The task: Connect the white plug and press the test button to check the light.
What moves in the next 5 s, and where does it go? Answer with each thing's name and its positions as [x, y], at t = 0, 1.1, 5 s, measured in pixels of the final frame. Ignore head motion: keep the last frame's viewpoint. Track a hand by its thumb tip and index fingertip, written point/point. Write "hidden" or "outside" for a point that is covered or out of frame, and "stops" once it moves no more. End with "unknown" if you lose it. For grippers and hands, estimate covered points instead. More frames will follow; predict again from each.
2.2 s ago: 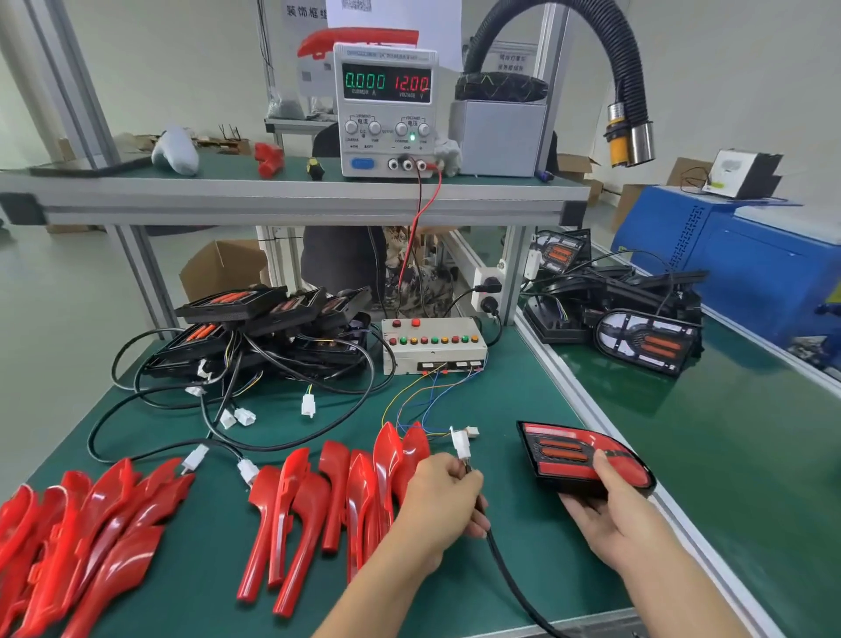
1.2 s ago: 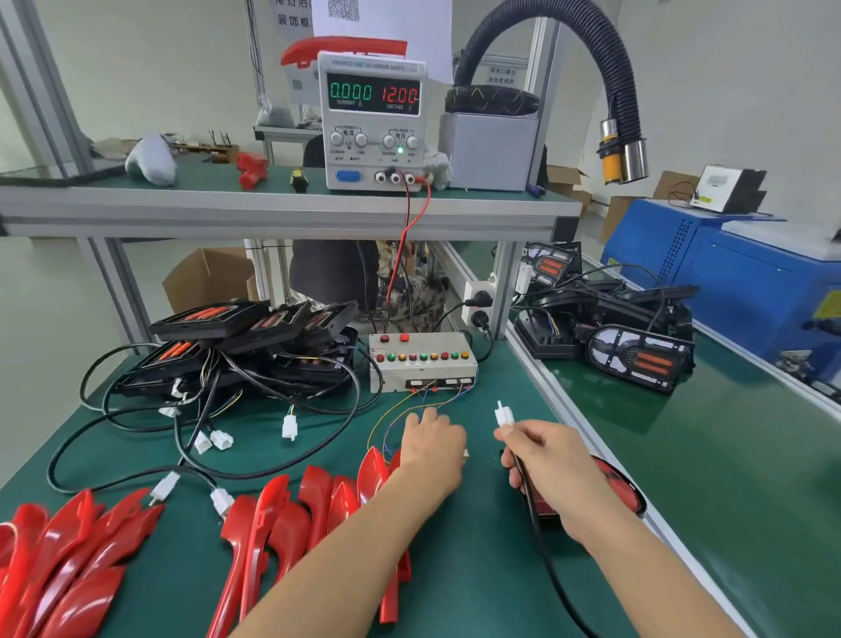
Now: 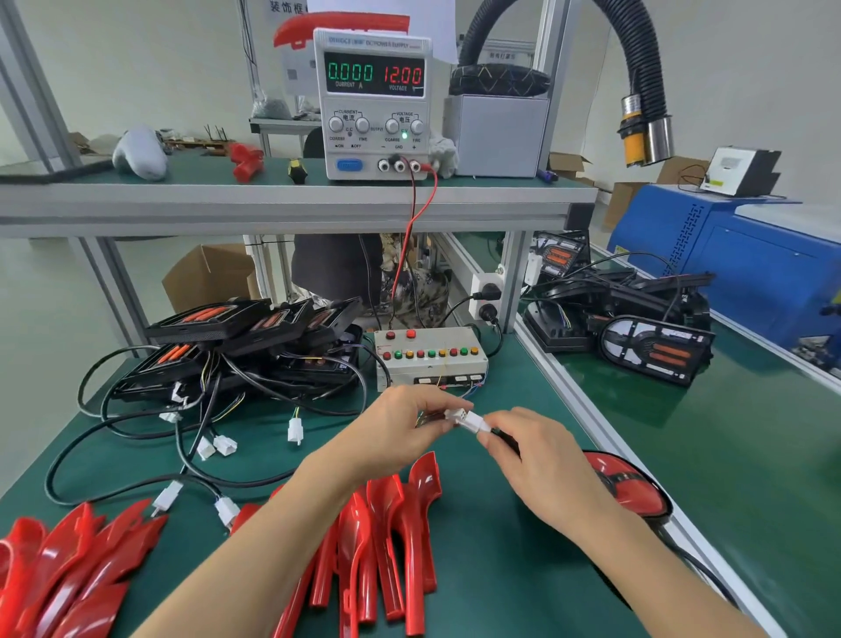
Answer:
white plug on black cable: [474, 422] [474, 434] [468, 502]
white test connector with colored wires: [457, 416] [459, 430] [467, 488]
left hand: [452, 418]/[473, 406] [451, 426]/[464, 421] [411, 385]/[402, 349]
right hand: [479, 430]/[480, 435] [481, 435]/[481, 452] [509, 520]/[486, 510]

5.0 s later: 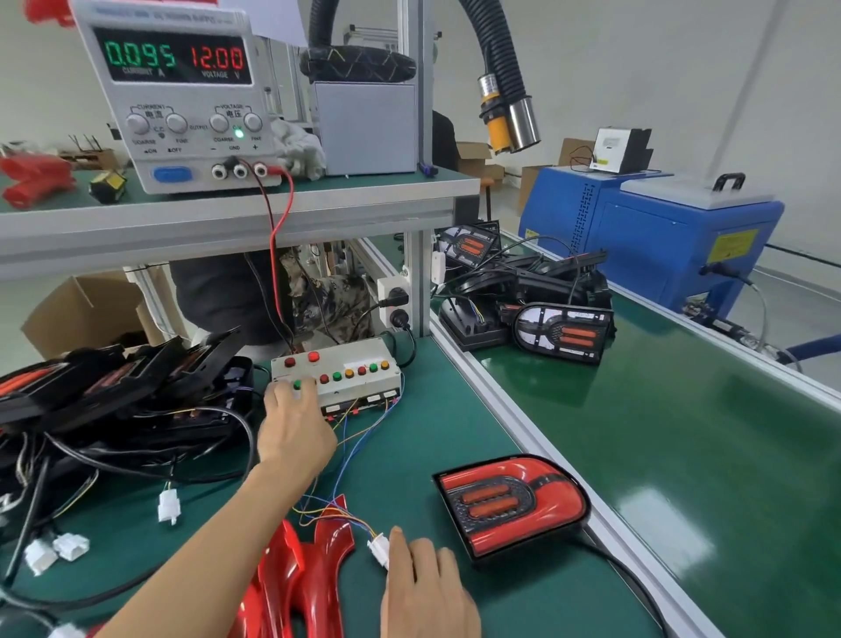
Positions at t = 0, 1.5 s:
left hand: [313, 419]/[299, 379] [336, 409]/[326, 373]

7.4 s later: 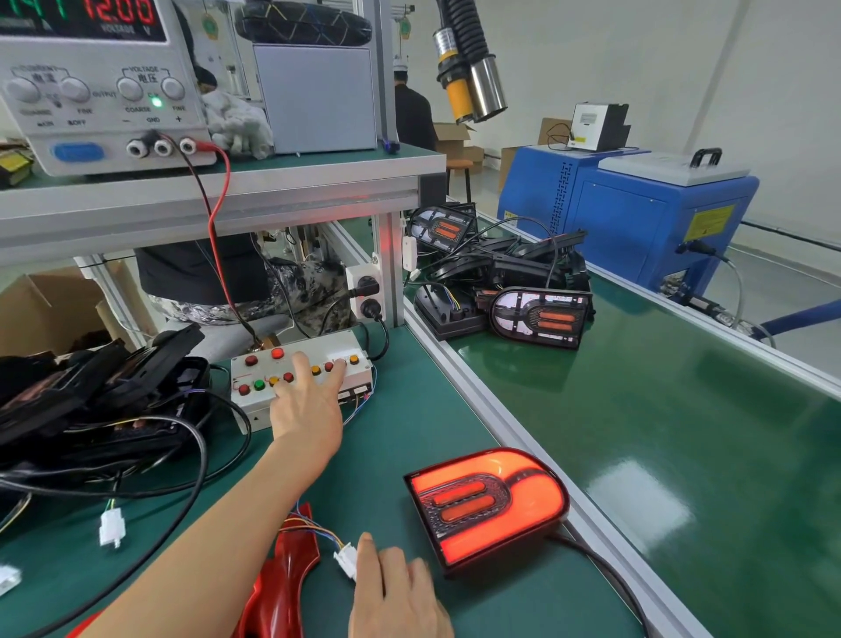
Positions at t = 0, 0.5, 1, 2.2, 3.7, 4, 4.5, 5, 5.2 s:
white plug on black cable: hidden hidden [348, 569] [339, 555] [338, 568] [343, 565] [351, 554] [335, 559] [366, 555]
white test connector with colored wires: hidden hidden [335, 562] [327, 544] [330, 557] [336, 553] [341, 547] [348, 526] [355, 539]
left hand: [321, 417]/[337, 358] [321, 411]/[336, 355] [331, 513]/[336, 522] [325, 546]/[334, 537] [327, 566]/[332, 548] [333, 562]/[339, 541] [334, 544]/[345, 532] [326, 527]/[346, 514] [340, 539]/[357, 519]

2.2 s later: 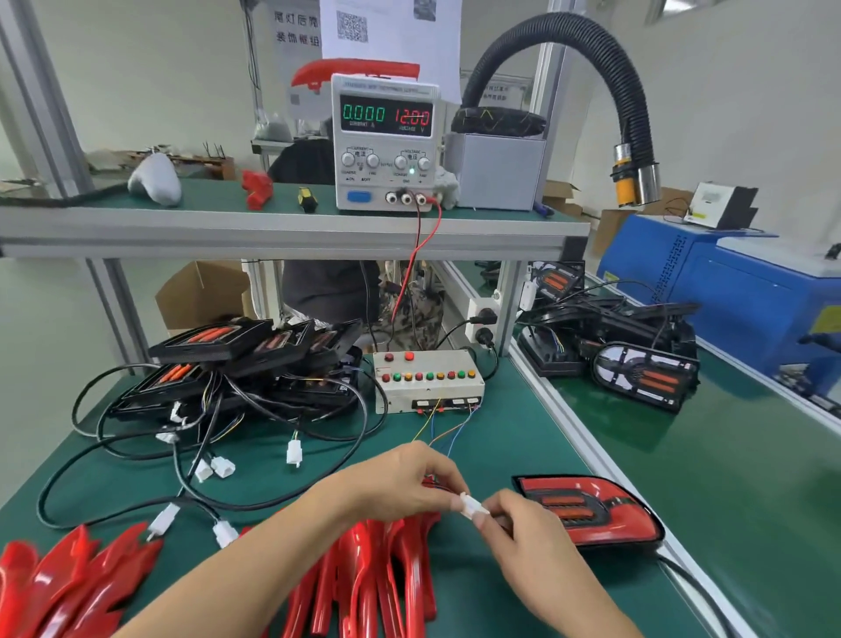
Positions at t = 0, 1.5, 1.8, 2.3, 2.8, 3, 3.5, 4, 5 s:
red tail light assembly: [587, 510] [587, 510] [587, 510] [587, 510] [587, 510] [587, 510] [587, 510] [587, 513] [837, 525]
white plug on black cable: [474, 509] [474, 518] [476, 518] [480, 513] [473, 511] [497, 514] [472, 568] [573, 512] [732, 423]
white test connector with colored wires: [464, 500] [464, 511] [467, 511] [471, 507] [477, 494] [479, 507] [480, 529] [481, 520] [481, 520]
left hand: [465, 500]/[467, 497] [462, 516]/[464, 505] [466, 515]/[468, 503] [468, 502]/[474, 498] [461, 489]/[475, 485] [469, 502]/[480, 493] [469, 527]/[479, 515] [501, 632]/[505, 610] [705, 457]/[707, 447]
right hand: [471, 511]/[479, 528] [472, 524]/[482, 544] [479, 523]/[486, 546] [484, 513]/[488, 541] [477, 520]/[481, 545] [497, 526]/[501, 545] [493, 618]/[507, 605] [597, 519]/[580, 536] outside

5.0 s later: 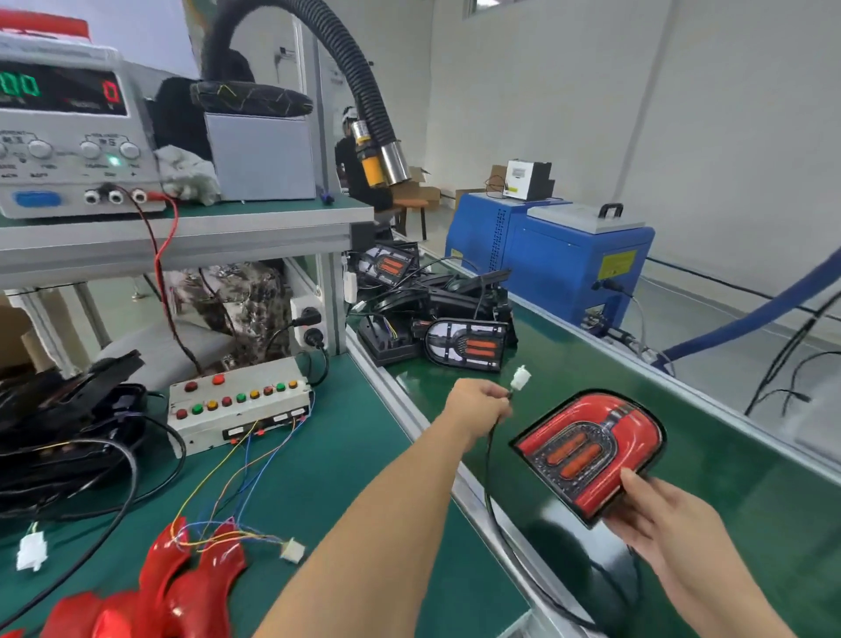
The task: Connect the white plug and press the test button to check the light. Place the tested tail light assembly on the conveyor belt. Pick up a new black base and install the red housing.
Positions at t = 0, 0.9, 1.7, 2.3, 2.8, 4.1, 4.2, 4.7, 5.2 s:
red tail light assembly: [589, 451] [571, 470] stops
white plug on black cable: [520, 379] [538, 445] stops
black tail light base with orange strips: [26, 405] [26, 405] [26, 405] [26, 405] [26, 405] outside outside outside [63, 371]
left hand: [504, 415]/[507, 405] [415, 453]/[443, 490] outside unknown
right hand: [619, 476]/[604, 472] [597, 484]/[590, 494] [559, 501]/[572, 526] unknown

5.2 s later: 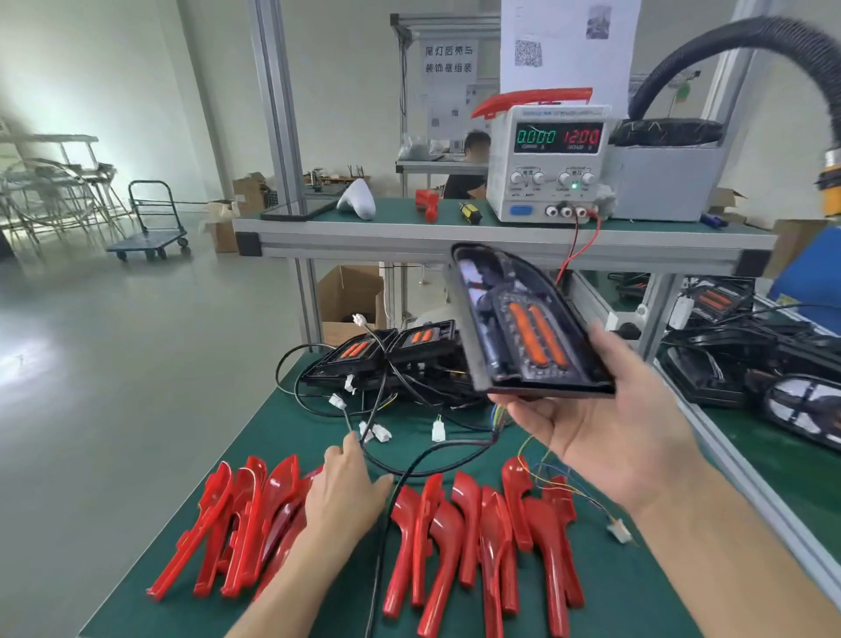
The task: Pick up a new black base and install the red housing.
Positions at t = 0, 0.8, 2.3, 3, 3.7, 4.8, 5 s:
black tail light base with orange strips: [528, 325] [787, 374] [712, 538] [713, 590] [732, 625] outside outside
red housing piece: [551, 555] [551, 555] [551, 555] [551, 555] [554, 577] [706, 558] [729, 554]
left hand: [388, 470]/[357, 441] [561, 524]/[528, 516] [659, 604]/[682, 601] outside [574, 527]/[548, 512] [717, 551]/[718, 589] [681, 523]/[656, 562]
right hand: [587, 318]/[517, 327] outside/[762, 372] [752, 530]/[705, 548] [746, 577]/[721, 618] [771, 586]/outside [703, 610]/[696, 578] [742, 594]/[737, 602]

